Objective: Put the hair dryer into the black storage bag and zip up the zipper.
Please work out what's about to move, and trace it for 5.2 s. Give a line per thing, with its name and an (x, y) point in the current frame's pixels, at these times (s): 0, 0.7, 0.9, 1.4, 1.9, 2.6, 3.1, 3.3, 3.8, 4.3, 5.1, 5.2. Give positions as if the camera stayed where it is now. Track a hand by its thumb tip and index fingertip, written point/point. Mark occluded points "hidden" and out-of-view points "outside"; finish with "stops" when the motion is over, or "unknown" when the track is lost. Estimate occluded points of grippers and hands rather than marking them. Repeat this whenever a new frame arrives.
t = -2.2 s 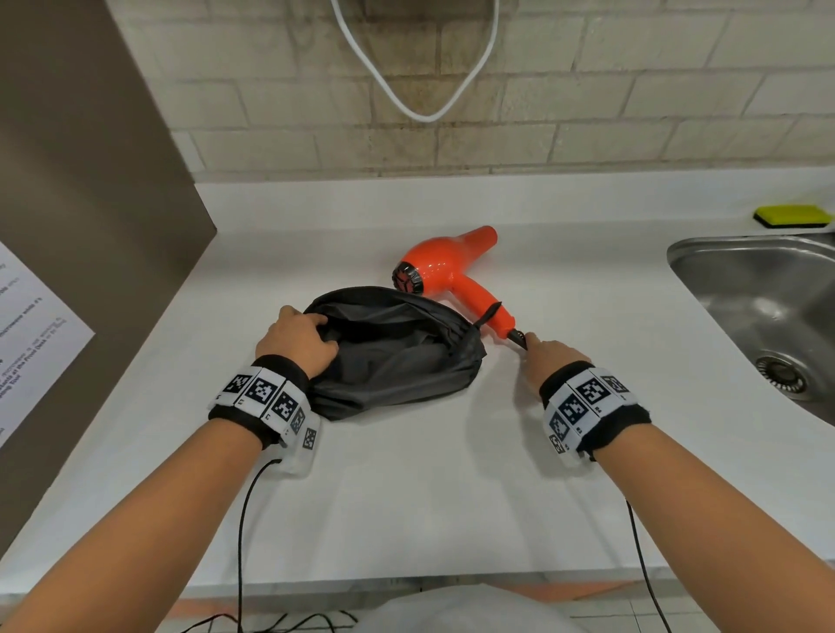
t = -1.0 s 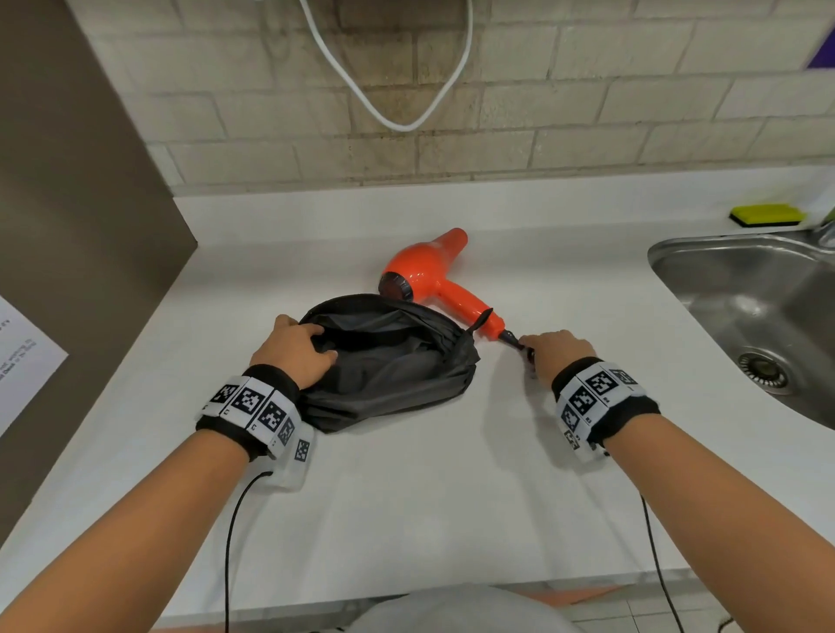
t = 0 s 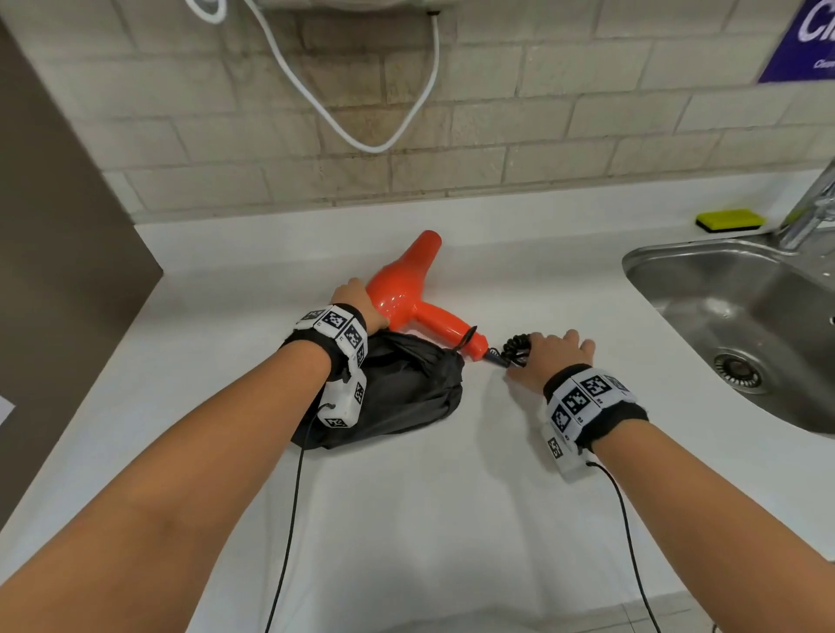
orange hair dryer: (406, 290) (405, 291) (405, 293) (399, 308) (426, 255) (390, 248) (389, 309) (403, 307) (416, 294) (456, 281) stops
black zippered storage bag: (395, 388) (395, 388) (395, 388) (364, 404) (367, 392) (378, 383) (387, 381) (391, 383) (394, 365) (398, 364) (398, 340) (400, 339)
left hand: (390, 322)/(363, 297) (391, 333)/(366, 304) (391, 325)/(375, 297) (312, 388)/(311, 364) (308, 370)/(316, 354) (340, 348)/(370, 327) (301, 321)/(306, 275) (309, 323)/(335, 303) (311, 296)/(311, 278) (311, 300)/(334, 288) (352, 270)/(348, 212) (342, 273)/(348, 210)
right hand: (512, 368)/(533, 351) (464, 356)/(477, 344) (464, 353)/(480, 339) (458, 365)/(478, 341) (487, 320)/(489, 304) (422, 365)/(414, 349) (468, 394)/(456, 379) (475, 401)/(463, 385) (439, 358)/(435, 330) (471, 335)/(470, 335) stops

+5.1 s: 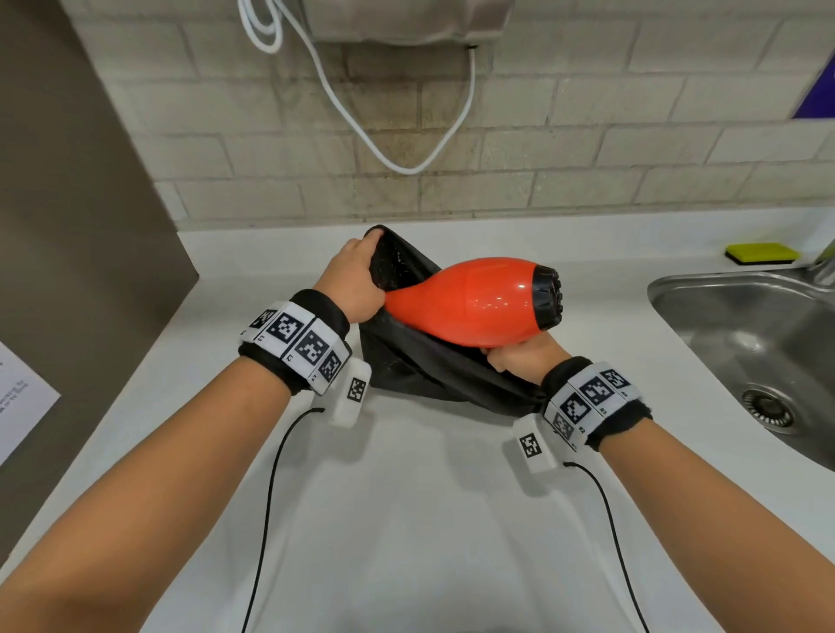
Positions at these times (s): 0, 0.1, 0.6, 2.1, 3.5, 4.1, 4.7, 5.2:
orange hair dryer: (478, 303) (479, 303) (484, 281) (498, 302) (432, 301) hidden hidden hidden
black zippered storage bag: (428, 355) (429, 354) (447, 325) (458, 346) (453, 375) (445, 355) (428, 368) (418, 373)
left hand: (382, 285)/(381, 230) (372, 287)/(381, 227) (389, 248)/(417, 180) (473, 343)/(487, 226) (431, 369)/(412, 281) (386, 282)/(376, 289) (400, 296)/(395, 292) (409, 308)/(416, 281)
right hand: (495, 357)/(495, 355) (496, 359)/(495, 358) (506, 322)/(507, 322) (466, 333)/(459, 332) (487, 328)/(491, 314) (466, 310)/(469, 296) (406, 288)/(410, 296) (402, 296)/(421, 312)

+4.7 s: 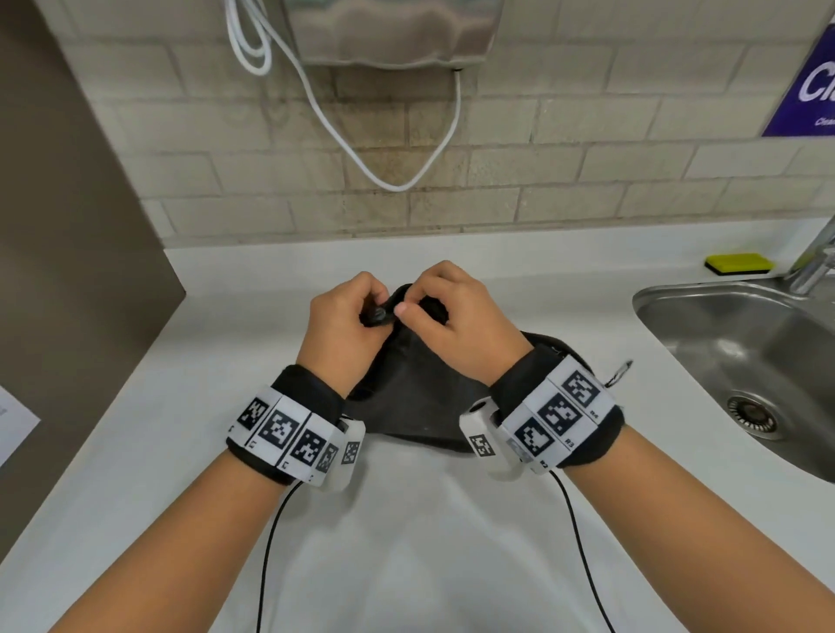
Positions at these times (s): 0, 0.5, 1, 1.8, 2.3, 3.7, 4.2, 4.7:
black zippered storage bag: (420, 385) (410, 390) (416, 390) (441, 378) (450, 384) (374, 327) (269, 337) (239, 321)
left hand: (391, 313)/(386, 309) (401, 324)/(407, 299) (411, 328)/(408, 314) (441, 314)/(427, 273) (432, 321)/(423, 311) (239, 281)/(256, 258) (152, 277)/(175, 273) (148, 262)/(161, 254)
right hand: (397, 305)/(402, 313) (393, 313)/(412, 329) (410, 311)/(415, 323) (493, 288)/(487, 301) (577, 348)/(573, 361) (495, 231)/(482, 220) (378, 275)/(358, 277) (323, 260)/(309, 259)

